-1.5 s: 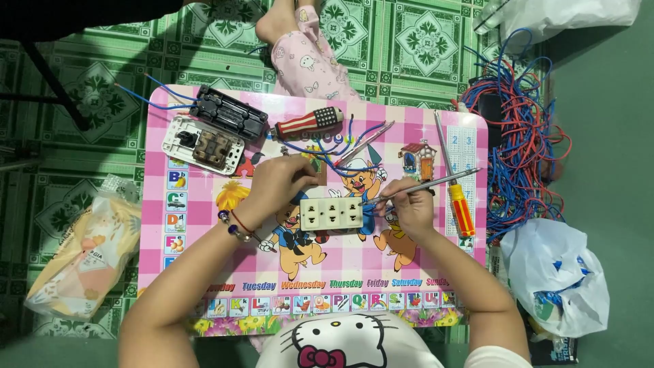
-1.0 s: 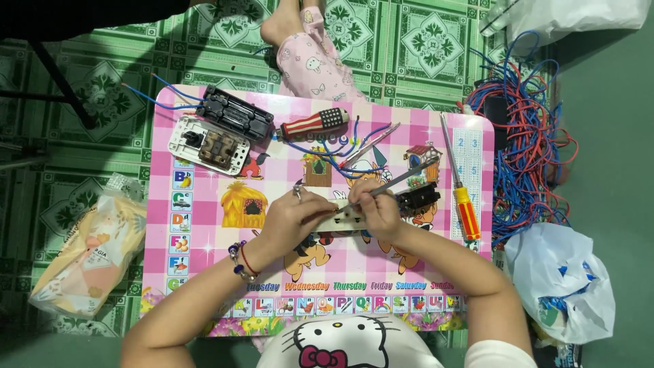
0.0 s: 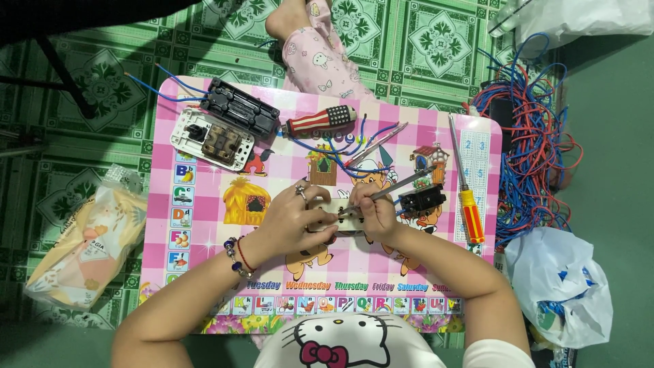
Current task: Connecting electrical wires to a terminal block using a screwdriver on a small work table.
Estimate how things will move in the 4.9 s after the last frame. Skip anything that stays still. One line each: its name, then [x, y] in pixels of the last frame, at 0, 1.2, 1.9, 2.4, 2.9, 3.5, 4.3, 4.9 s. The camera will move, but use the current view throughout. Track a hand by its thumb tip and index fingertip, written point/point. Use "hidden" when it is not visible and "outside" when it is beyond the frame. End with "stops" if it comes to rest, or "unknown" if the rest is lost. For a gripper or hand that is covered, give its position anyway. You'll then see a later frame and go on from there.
long metal screwdriver shaft: [388, 189] [376, 209] [369, 207] [362, 209] hidden hidden hidden hidden
left hand: [337, 225]/[330, 219] [323, 208]/[340, 177] [332, 212]/[340, 197] [356, 216]/[368, 202] [346, 211]/[370, 198] [344, 220]/[375, 199] [343, 214]/[364, 200] [341, 212]/[367, 197]
right hand: [365, 196]/[354, 205] [351, 219]/[341, 219] [339, 222]/[339, 216] [334, 218]/[334, 215] [335, 214]/[340, 215] [332, 215]/[338, 218] [333, 212]/[339, 211] [334, 213]/[330, 213]

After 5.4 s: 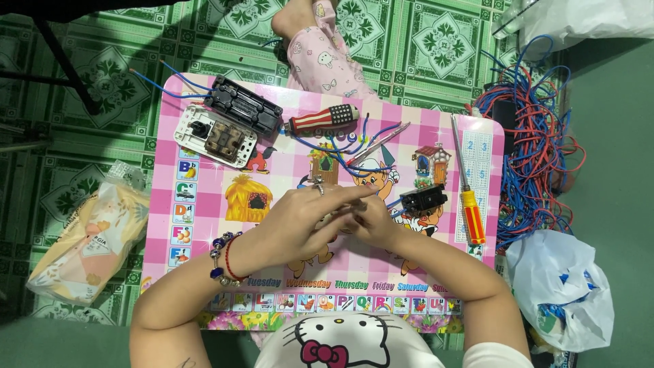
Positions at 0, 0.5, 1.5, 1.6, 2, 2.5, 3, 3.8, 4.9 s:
long metal screwdriver shaft: hidden hidden hidden hidden [350, 211] [353, 212] [355, 208] [470, 159] [404, 174]
left hand: [346, 215]/[371, 191] [346, 215]/[364, 191] [346, 212]/[364, 205] [346, 218]/[367, 213] [351, 216]/[359, 205] [348, 218]/[367, 214] [340, 208]/[365, 204] [341, 189]/[348, 182] [356, 214]/[348, 215]
right hand: [338, 216]/[339, 218] [338, 217]/[330, 213] [341, 214]/[339, 211] [340, 214]/[336, 210] [340, 216]/[326, 210] [338, 216]/[339, 213] [349, 216]/[338, 218] [441, 158]/[422, 159] [382, 183]/[375, 186]

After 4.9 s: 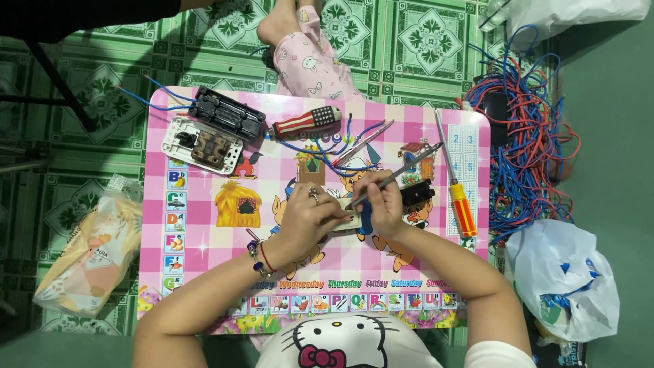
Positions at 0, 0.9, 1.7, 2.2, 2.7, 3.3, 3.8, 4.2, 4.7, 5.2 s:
long metal screwdriver shaft: [395, 174] [389, 203] [365, 205] [360, 207] [360, 209] [359, 210] [359, 208] [359, 206] [358, 208] hidden
left hand: [350, 215]/[342, 216] [353, 230]/[336, 213] [351, 238]/[343, 205] [368, 213]/[376, 199] [357, 214]/[382, 196] [360, 219]/[382, 182] [368, 218]/[382, 209] [357, 208]/[373, 193] [356, 211]/[382, 184] [359, 220]/[383, 220]
right hand: [374, 183]/[367, 187] [367, 209]/[358, 217] [339, 217]/[346, 215] [341, 212]/[345, 214] [348, 210]/[344, 209] [344, 213]/[335, 208] [343, 225]/[340, 211] [362, 200]/[345, 200] [352, 216]/[340, 214] [346, 218]/[350, 216]

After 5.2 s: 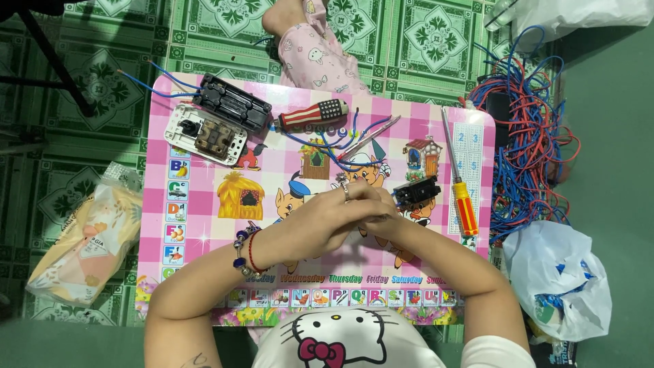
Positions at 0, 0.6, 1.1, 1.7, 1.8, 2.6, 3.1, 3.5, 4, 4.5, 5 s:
long metal screwdriver shaft: hidden hidden [390, 187] [446, 166] [498, 161] [411, 188] [374, 199] [359, 200] [351, 201] [353, 206] [348, 200]
cream triple power socket: hidden hidden [337, 214] [323, 204] [313, 200] [327, 202] [333, 205] [337, 205] [336, 208] stops
left hand: [363, 216]/[388, 216] [367, 212]/[382, 208] [377, 237]/[394, 176] [319, 213]/[329, 187] [306, 217]/[316, 183] [322, 218]/[326, 184] [344, 233]/[343, 186] [343, 202]/[365, 189] [345, 208]/[351, 204] stops
right hand: [348, 213]/[352, 212] [357, 215]/[350, 206] [360, 218]/[362, 190] [429, 179]/[412, 189] [485, 169]/[456, 177] [373, 186]/[370, 191] [348, 200]/[348, 202] [344, 200]/[345, 205] [336, 204]/[337, 205] [337, 201]/[347, 210] [347, 201]/[338, 206]

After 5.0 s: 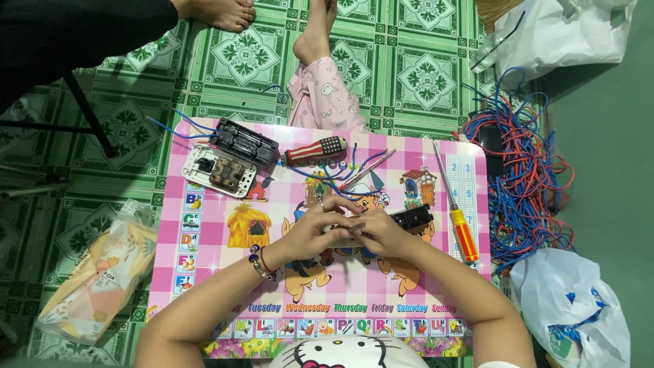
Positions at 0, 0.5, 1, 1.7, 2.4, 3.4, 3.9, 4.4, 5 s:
long metal screwdriver shaft: [352, 227] [355, 228] [354, 233] [356, 233] [352, 225] [352, 228] [350, 223] [357, 215] [363, 209]
left hand: [350, 233]/[353, 231] [356, 242]/[355, 233] [355, 240]/[351, 233] [356, 238]/[351, 231] [353, 229]/[359, 230] [353, 234]/[354, 230] [351, 233]/[353, 229] [348, 227]/[356, 219] outside/[377, 362]

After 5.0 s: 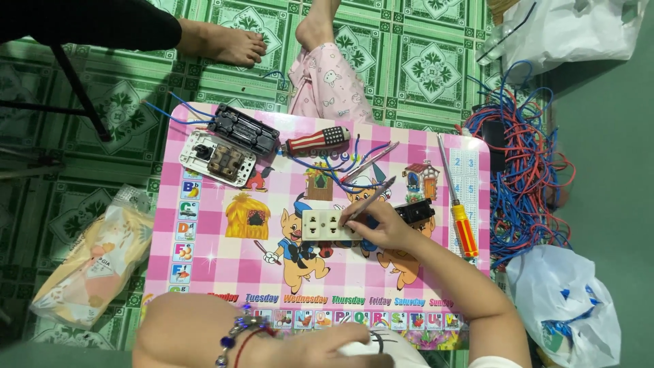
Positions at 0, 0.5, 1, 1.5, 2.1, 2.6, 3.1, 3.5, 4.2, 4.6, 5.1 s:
long metal screwdriver shaft: [368, 200] [366, 200] [375, 196] [393, 179] stops
left hand: outside/[378, 355] [406, 346]/[430, 344] [344, 254]/[358, 243] [336, 229]/[343, 222] [351, 222]/[346, 218] [350, 220]/[343, 217] [349, 219]/[346, 217] [356, 229]/[345, 221] [347, 220]/[348, 213] [347, 219]/[347, 214] [341, 218]/[343, 215]
right hand: [351, 224]/[343, 215] [347, 223]/[339, 214] [351, 218]/[346, 214] [366, 201]/[364, 196] stops

